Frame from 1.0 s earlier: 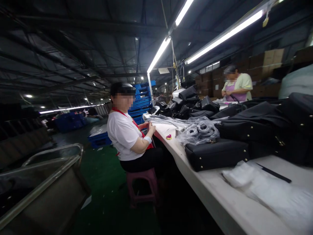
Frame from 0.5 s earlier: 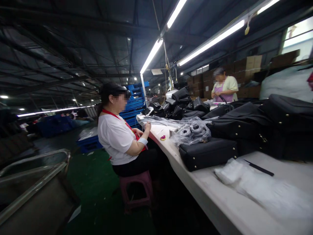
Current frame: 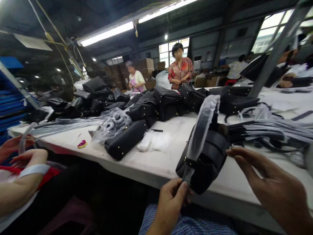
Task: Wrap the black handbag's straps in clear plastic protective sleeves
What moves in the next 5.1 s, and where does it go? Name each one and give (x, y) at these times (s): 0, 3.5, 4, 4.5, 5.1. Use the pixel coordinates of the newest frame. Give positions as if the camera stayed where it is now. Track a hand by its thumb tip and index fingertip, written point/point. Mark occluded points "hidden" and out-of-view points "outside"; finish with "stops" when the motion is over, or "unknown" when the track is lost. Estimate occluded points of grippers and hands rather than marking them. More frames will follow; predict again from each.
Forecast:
black handbag with gold clasp: (126, 139) (125, 127) (115, 69) (207, 145) (202, 152)
left hand: (187, 180)/(191, 190) (124, 123)/(121, 123) (108, 82)/(105, 82) (194, 157)/(201, 156) (196, 151)/(202, 143)

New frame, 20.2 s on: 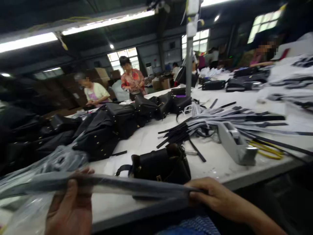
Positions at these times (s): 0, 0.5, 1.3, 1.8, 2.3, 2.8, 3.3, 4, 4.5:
black handbag with gold clasp: (160, 168) (160, 168) (160, 168) (160, 168) (160, 168) (160, 168) (160, 168) (164, 174) (161, 176)
black strap in clear plastic sleeve: (125, 186) (143, 232) (150, 227) (160, 212) (163, 212) (159, 228) (173, 216) (148, 184) (145, 169)
right hand: (188, 195)/(184, 201) (179, 209)/(189, 229) (175, 198)/(186, 210) (183, 191)/(180, 200) (188, 201)/(181, 196) (186, 213)/(182, 206) (182, 193)/(185, 203) (187, 152)/(182, 143) (181, 153)/(179, 148)

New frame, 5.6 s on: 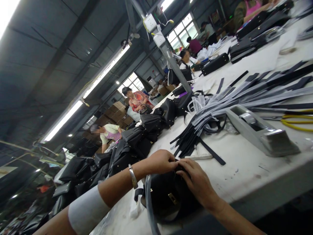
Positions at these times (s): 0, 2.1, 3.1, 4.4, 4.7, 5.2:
black handbag with gold clasp: (171, 195) (178, 190) (176, 193) (175, 200) (175, 199) (182, 199)
black strap in clear plastic sleeve: (149, 193) (177, 182) (165, 188) (166, 189) (166, 187) (169, 187)
thin white stick tool: (200, 157) (191, 163) (198, 158) (198, 158) (198, 158) (193, 158)
left hand: (177, 165)/(173, 172) (182, 189)/(180, 176) (176, 181)/(175, 173) (183, 185)/(178, 181) (180, 184)/(176, 181) (178, 185)/(177, 182)
right hand: (179, 170)/(176, 165) (192, 169)/(193, 168) (187, 177)/(185, 175) (184, 182)/(184, 182) (183, 182)/(185, 182) (194, 159)/(194, 162)

